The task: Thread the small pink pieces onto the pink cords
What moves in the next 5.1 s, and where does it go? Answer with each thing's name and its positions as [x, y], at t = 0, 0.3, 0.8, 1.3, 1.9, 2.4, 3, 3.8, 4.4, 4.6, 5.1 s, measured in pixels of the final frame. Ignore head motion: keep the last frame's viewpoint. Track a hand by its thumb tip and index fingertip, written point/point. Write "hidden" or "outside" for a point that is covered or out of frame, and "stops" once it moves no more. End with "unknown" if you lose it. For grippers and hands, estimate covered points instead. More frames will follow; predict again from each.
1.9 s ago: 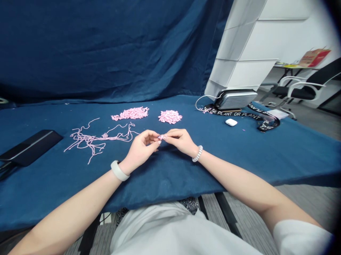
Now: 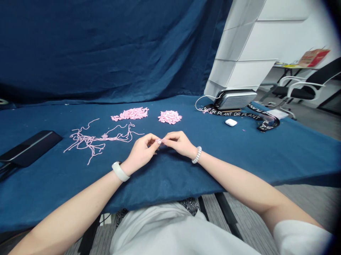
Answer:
small knotted pink cord: [160, 141] [161, 141] [159, 140] [160, 141] [159, 141] [158, 139] [159, 140] [174, 119] hidden hidden hidden
left hand: [162, 142]/[161, 143] [160, 141]/[158, 145] [159, 137]/[158, 142] [159, 138]/[158, 143] [160, 139]/[156, 146] [157, 136]/[155, 142] [160, 139]/[156, 145] [144, 126]/[143, 127] [132, 122]/[134, 123] [126, 121]/[126, 123] [132, 135]/[127, 138]
right hand: [162, 141]/[161, 144] [164, 135]/[162, 144] [162, 140]/[162, 146] [163, 136]/[163, 143] [159, 142]/[162, 149] [161, 139]/[163, 147] [159, 142]/[161, 147] [171, 118]/[173, 121] [167, 119]/[170, 119] [165, 123]/[168, 122] [165, 124]/[162, 120]

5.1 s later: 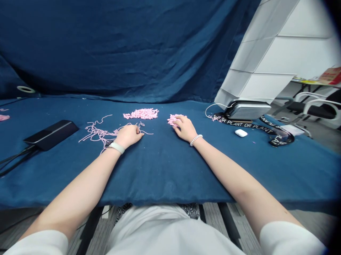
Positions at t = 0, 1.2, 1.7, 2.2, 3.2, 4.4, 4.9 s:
thin pink cord: hidden [153, 128] [158, 127] [159, 123] [163, 127] [181, 142] [184, 134]
left hand: [143, 134]/[138, 135] [155, 131]/[153, 124] [157, 130]/[156, 123] [158, 131]/[156, 123] [140, 115]/[142, 122] [165, 149]/[162, 152] [166, 139]/[168, 134]
right hand: [175, 127]/[172, 123] [155, 132]/[152, 130] [159, 124]/[156, 125] [158, 125]/[157, 124] [177, 126]/[177, 116] [194, 121]/[192, 125] [196, 120]/[194, 125]

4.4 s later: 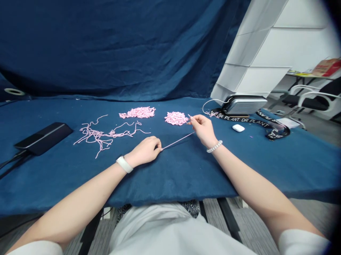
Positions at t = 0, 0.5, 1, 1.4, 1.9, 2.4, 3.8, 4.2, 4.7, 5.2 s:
thin pink cord: [178, 140] [181, 132] [176, 140] [168, 149] [165, 141] [166, 150] [165, 152] stops
left hand: [162, 148]/[159, 151] [162, 138]/[164, 133] [162, 134]/[163, 131] [163, 135]/[162, 128] [162, 135]/[161, 135] [163, 133]/[163, 134] [166, 137]/[166, 134] [166, 137]/[167, 134] [165, 135]/[166, 138] [159, 129]/[158, 133]
right hand: [191, 118]/[190, 122] [193, 117]/[191, 122] [185, 121]/[184, 126] [172, 133]/[170, 135] [170, 134]/[167, 139] [170, 133]/[167, 138] [167, 137]/[165, 141] [165, 137]/[164, 143] [165, 135]/[167, 140] [164, 139]/[163, 139]

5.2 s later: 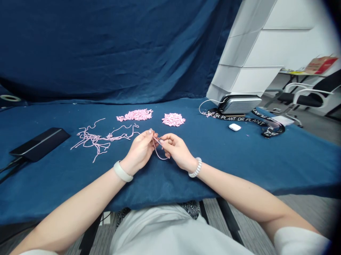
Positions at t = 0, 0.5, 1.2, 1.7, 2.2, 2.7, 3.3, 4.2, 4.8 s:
thin pink cord: [159, 154] [160, 151] [160, 157] [160, 156] [160, 155] [160, 151] [161, 151] [161, 150] [161, 148]
left hand: [155, 132]/[154, 135] [153, 130]/[153, 135] [166, 143]/[166, 146] [167, 143]/[167, 147] [168, 143]/[164, 149] [166, 141]/[165, 146] stops
right hand: [160, 141]/[160, 141] [158, 146]/[158, 144] [163, 144]/[158, 142] [164, 139]/[163, 142] [167, 136]/[168, 141] [171, 132]/[164, 135] [166, 140]/[162, 141] [165, 138]/[164, 140] [164, 137]/[165, 141]

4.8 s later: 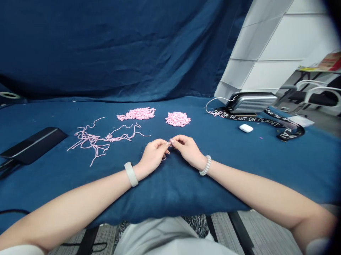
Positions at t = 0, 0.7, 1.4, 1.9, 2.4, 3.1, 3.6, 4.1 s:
thin pink cord: [166, 152] [168, 152] [167, 150] [168, 150] hidden hidden [167, 157] [167, 160]
left hand: [170, 143]/[168, 150] [168, 152]/[168, 158] [167, 148]/[165, 156] [168, 150]/[166, 155] [175, 163]/[178, 157] [170, 137]/[154, 117] [171, 149]/[168, 157] [172, 151]/[169, 155]
right hand: [169, 140]/[169, 144] [169, 146]/[169, 151] [170, 147]/[168, 150] [168, 151]/[164, 150] [156, 185]/[144, 157] [123, 184]/[104, 160] [175, 155]/[172, 138] [172, 153]/[168, 151]

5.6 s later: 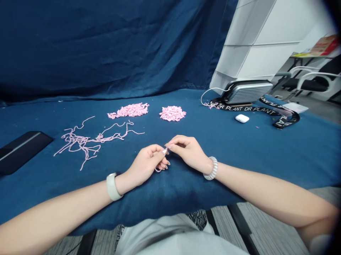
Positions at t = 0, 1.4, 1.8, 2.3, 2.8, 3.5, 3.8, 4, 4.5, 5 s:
thin pink cord: [163, 158] [169, 158] [166, 149] [162, 152] [161, 154] [160, 156] [159, 156] [161, 156] [164, 155] [164, 155]
left hand: [167, 150]/[166, 156] [171, 182]/[176, 187] [167, 157]/[170, 153] [164, 147]/[162, 140] [161, 144]/[160, 147] [160, 143]/[161, 148] [160, 142]/[161, 147] [162, 144]/[162, 148] [167, 150]/[168, 156] [168, 152]/[168, 160]

